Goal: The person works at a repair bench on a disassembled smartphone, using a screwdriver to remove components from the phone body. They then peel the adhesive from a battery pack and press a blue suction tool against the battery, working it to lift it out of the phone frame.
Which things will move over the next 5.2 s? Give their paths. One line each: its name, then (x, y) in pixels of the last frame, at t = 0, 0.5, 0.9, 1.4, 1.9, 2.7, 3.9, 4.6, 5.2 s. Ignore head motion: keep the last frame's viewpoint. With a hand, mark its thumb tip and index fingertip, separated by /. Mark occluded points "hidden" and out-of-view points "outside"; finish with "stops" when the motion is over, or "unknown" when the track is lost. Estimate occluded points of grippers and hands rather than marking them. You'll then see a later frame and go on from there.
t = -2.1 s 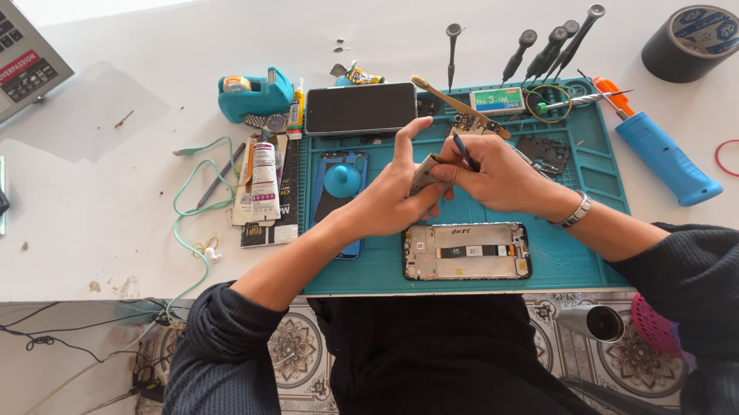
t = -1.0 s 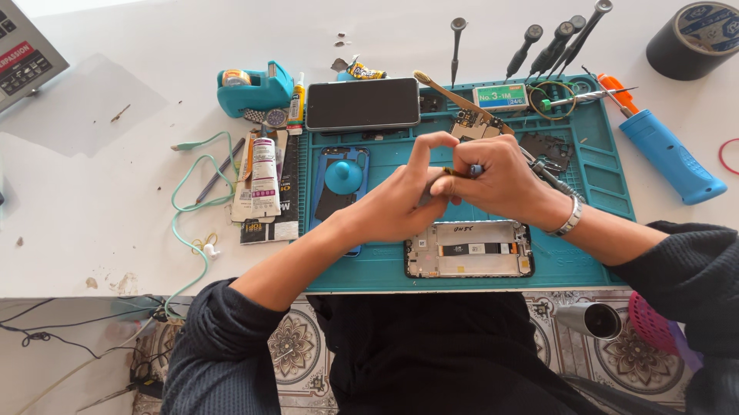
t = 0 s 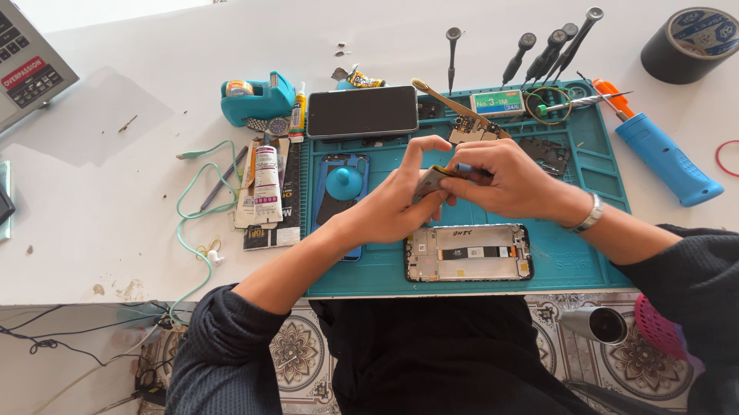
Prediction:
silver phone battery: (431, 184) (438, 189) (431, 183) (429, 181) (438, 198) (433, 186) (435, 185) (437, 183) (430, 174)
slim blue-handled pry knife: (476, 174) (473, 184) (459, 169) (465, 168) (483, 187) (468, 171) (472, 182) (469, 172) (469, 165)
left hand: (443, 196)/(446, 149) (441, 206)/(453, 151) (445, 196)/(441, 140) (444, 194)/(436, 138) (449, 206)/(449, 144) (449, 192)/(443, 136) (445, 200)/(447, 136) (452, 194)/(448, 137) (442, 188)/(435, 131)
right hand: (446, 188)/(454, 186) (431, 198)/(471, 193) (440, 182)/(447, 181) (447, 184)/(451, 180) (442, 201)/(474, 193) (446, 182)/(458, 184) (444, 187)/(454, 182) (459, 187)/(457, 185) (451, 185)/(443, 164)

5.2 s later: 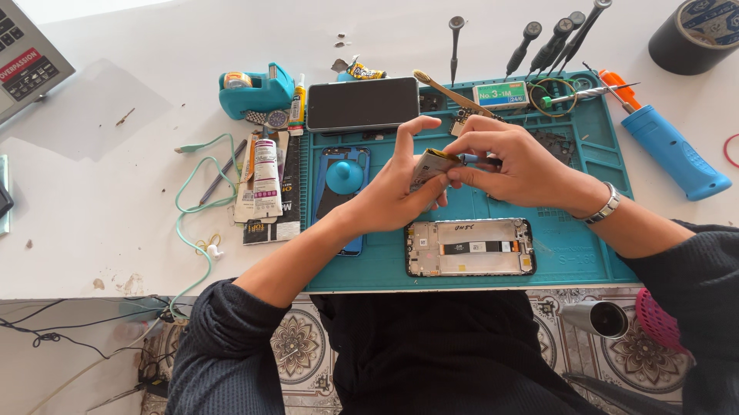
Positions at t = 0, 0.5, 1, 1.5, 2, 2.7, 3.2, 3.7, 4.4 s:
silver phone battery: (431, 168) (432, 179) (445, 188) (435, 183) (433, 176) (437, 187) (445, 184) (433, 180) (436, 186)
slim blue-handled pry knife: (471, 159) (483, 168) (489, 179) (476, 174) (480, 163) (494, 175) (482, 175) (464, 161) (505, 175)
left hand: (443, 182)/(436, 125) (448, 188)/(444, 131) (452, 201)/(457, 137) (442, 199)/(447, 134) (449, 187)/(444, 129) (458, 197)/(458, 139) (449, 200)/(451, 137) (451, 190)/(434, 122) (454, 199)/(445, 133)
right hand: (452, 180)/(444, 158) (443, 178)/(463, 175) (440, 203)/(485, 181) (434, 193)/(469, 181) (447, 179)/(455, 174) (440, 188)/(479, 180) (433, 198)/(477, 180) (443, 177)/(451, 171) (447, 192)/(460, 187)

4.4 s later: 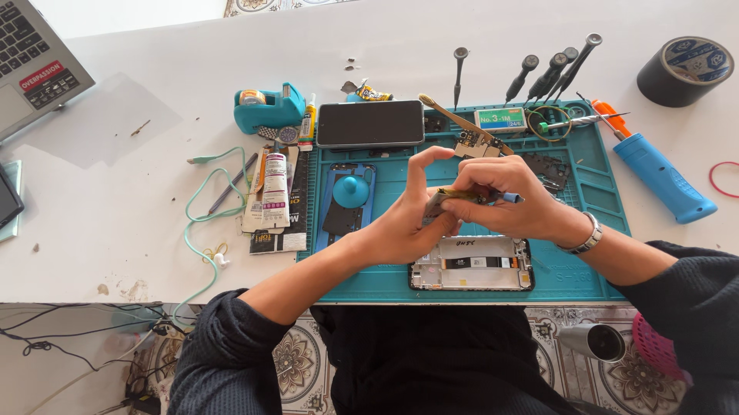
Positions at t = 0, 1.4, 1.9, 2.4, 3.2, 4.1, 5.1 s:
silver phone battery: (439, 204) (435, 193) (423, 181) (424, 188) stops
slim blue-handled pry knife: (505, 196) (491, 171) (484, 152) (468, 170) (463, 176) (475, 168) (465, 173)
left hand: (456, 217)/(448, 154) (447, 195)/(451, 157) (413, 148)/(439, 149) (412, 149)/(445, 161) (417, 154)/(444, 167) (437, 175)/(442, 172) (414, 152)/(437, 170)
right hand: (449, 210)/(461, 205) (459, 174)/(444, 168) (465, 160)/(460, 136) (457, 175)/(468, 174) (454, 181)/(468, 181) (460, 172)/(473, 173) (456, 179)/(467, 179)

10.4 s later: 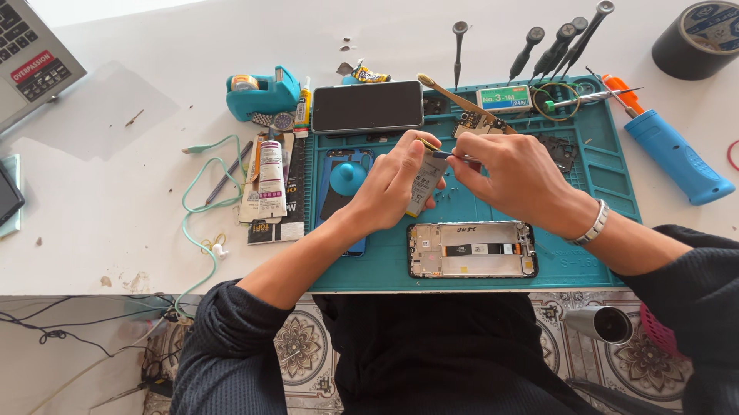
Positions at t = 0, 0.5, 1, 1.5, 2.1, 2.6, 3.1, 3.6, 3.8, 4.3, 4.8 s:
silver phone battery: (426, 180) (417, 165) (414, 161) (395, 146) (393, 144) (403, 149) (407, 151) (418, 161) (420, 167) (422, 172) (426, 176)
slim blue-handled pry knife: (464, 159) (476, 156) (475, 158) (484, 139) (517, 115) (524, 117) (534, 120) (547, 124) stops
thin metal blade: hidden hidden hidden hidden hidden hidden hidden (488, 137) (464, 162) (456, 159) (449, 161)
left hand: (416, 142)/(439, 151) (416, 132)/(425, 142) (432, 146)/(428, 144) (375, 111)/(402, 122) (387, 111)/(405, 117) (373, 110)/(413, 127) (381, 113)/(418, 127) (399, 122)/(439, 125) (399, 122)/(447, 135) (403, 129)/(448, 140) (409, 137)/(450, 144)
right hand: (453, 165)/(469, 164) (462, 162)/(471, 153) (460, 166)/(467, 158) (471, 144)/(478, 139) (516, 116)/(522, 111) (487, 165)/(499, 124) (528, 129)/(524, 120) (484, 143)/(493, 134) (471, 171)/(484, 164) (463, 170)/(453, 145) (463, 174)/(479, 174)

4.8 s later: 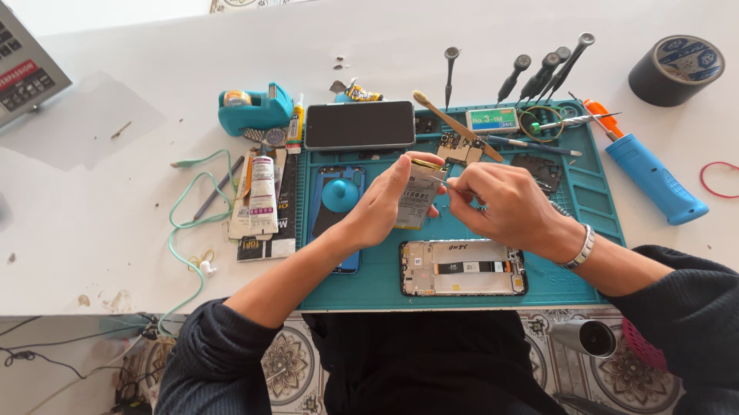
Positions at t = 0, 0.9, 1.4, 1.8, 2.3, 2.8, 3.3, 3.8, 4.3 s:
silver phone battery: (417, 194) (406, 180) (406, 179) (408, 183) (414, 195) (415, 198) (417, 204) stops
flat blue plastic pry pick: (470, 174) (470, 174) (488, 137) (477, 138) (452, 196) (447, 194) (454, 191) stops
left hand: (400, 157)/(440, 163) (381, 142)/(424, 148) (382, 143)/(423, 148) (387, 144)/(429, 153) (402, 155)/(444, 171) (413, 162)/(449, 174) (416, 171)/(430, 207) stops
right hand: (452, 193)/(468, 193) (472, 188)/(472, 130) (500, 155)/(495, 126) (490, 144)/(498, 131) (459, 205)/(466, 186) (435, 220)/(457, 183) (441, 211)/(458, 165) stops

